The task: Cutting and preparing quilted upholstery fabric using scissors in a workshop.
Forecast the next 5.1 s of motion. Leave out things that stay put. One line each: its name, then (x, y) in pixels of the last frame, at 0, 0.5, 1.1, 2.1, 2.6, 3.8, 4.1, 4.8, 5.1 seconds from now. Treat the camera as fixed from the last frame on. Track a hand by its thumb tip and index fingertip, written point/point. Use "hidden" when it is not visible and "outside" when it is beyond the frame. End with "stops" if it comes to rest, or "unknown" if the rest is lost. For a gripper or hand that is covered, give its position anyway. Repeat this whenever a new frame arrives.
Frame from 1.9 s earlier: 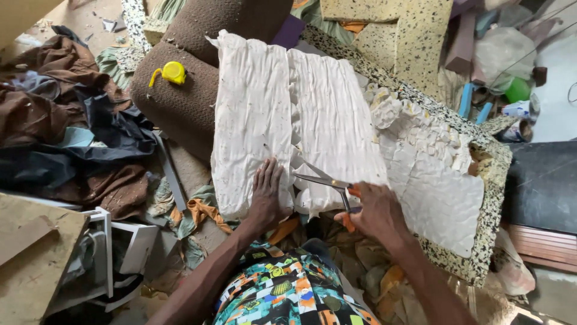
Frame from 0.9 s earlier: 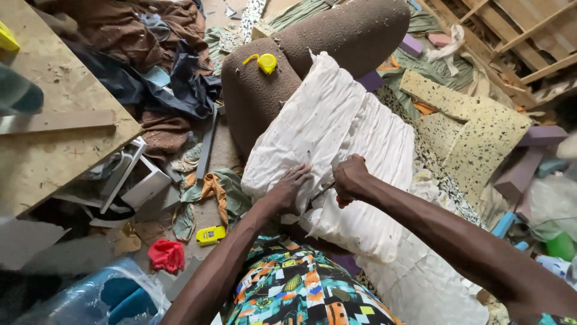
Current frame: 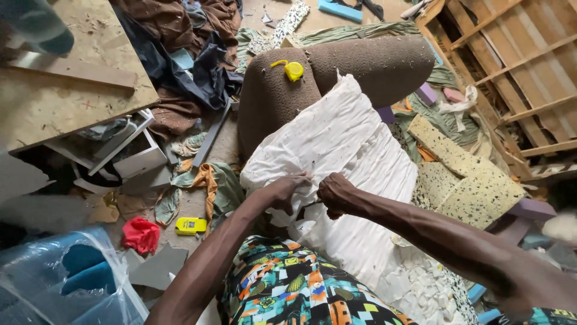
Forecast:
orange-handled scissors: (317, 202) (319, 203) (319, 205) (311, 197) (310, 199) (296, 213) (309, 207) (304, 229) (310, 204)
white quilted fabric pad: (335, 172) (338, 169) (336, 169) (330, 168) (332, 167) (335, 161) (333, 157) (340, 154) (335, 154)
left hand: (290, 216)/(310, 186) (293, 213)/(305, 172) (281, 204)/(285, 188) (276, 203)/(279, 181) (279, 207)/(278, 181) (281, 200)/(277, 176) (278, 171)/(274, 178) (278, 165)/(259, 171) (274, 166)/(260, 176)
right hand: (330, 210)/(332, 203) (330, 211)/(334, 203) (328, 225)/(335, 220) (316, 217)/(330, 215) (307, 207)/(318, 210) (300, 219)/(308, 211) (313, 215)/(324, 220) (310, 263)/(322, 234) (317, 227)/(328, 211)

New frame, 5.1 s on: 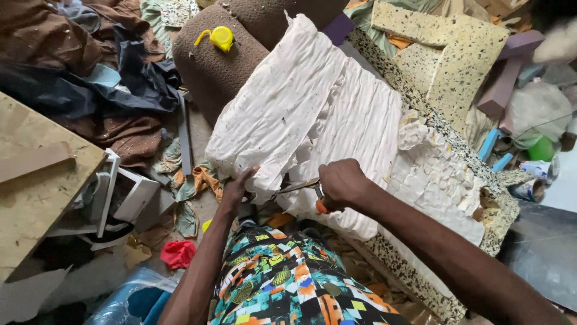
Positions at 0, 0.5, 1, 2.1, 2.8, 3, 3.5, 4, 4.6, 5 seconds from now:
orange-handled scissors: (310, 184) (287, 196) (338, 159) (318, 158) (311, 171) (309, 167) (303, 168) (305, 176) (302, 171) (300, 191)
white quilted fabric pad: (311, 125) (303, 128) (307, 125) (296, 147) (299, 143) (298, 149) (291, 149) (288, 149) (297, 144) (294, 145)
left hand: (259, 167)/(252, 178) (261, 192)/(258, 164) (255, 170)/(251, 174) (256, 199)/(251, 210) (245, 194)/(246, 197) (245, 192)/(246, 197) (235, 195)/(237, 206) (234, 186)/(237, 190) (239, 185)/(241, 187) (238, 188)/(233, 186)
right hand: (327, 203)/(330, 183) (292, 186)/(296, 188) (353, 187)/(358, 154) (328, 175)/(338, 156) (316, 181)/(327, 174) (325, 174)/(334, 167) (312, 179)/(325, 170) (306, 180)/(312, 172) (305, 173)/(319, 171) (303, 202)/(312, 191)

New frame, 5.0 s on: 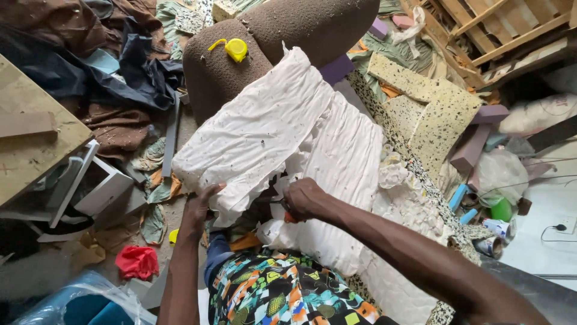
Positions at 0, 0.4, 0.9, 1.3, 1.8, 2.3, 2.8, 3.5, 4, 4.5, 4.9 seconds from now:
orange-handled scissors: (285, 206) (301, 221) (350, 209) (337, 216) (335, 214) (335, 217) (335, 220) (351, 222) (359, 216) stops
white quilted fabric pad: (288, 158) (289, 156) (295, 153) (300, 152) (303, 149) (298, 148) (293, 150) (298, 149) (305, 154) stops
left hand: (225, 190)/(219, 188) (227, 189)/(212, 194) (215, 187)/(175, 171) (272, 186)/(261, 164) (273, 192)/(257, 146) (258, 186)/(242, 136) (236, 157)/(198, 125) (246, 151)/(238, 148) (242, 154)/(226, 156) (250, 144)/(232, 145) (253, 141)/(229, 137)
right hand: (286, 217)/(297, 207) (316, 244)/(325, 235) (334, 229)/(352, 235) (324, 231)/(340, 235) (322, 232)/(340, 235) (321, 235)/(340, 237) (321, 235)/(339, 238) (328, 233)/(353, 236) (338, 231)/(357, 234) stops

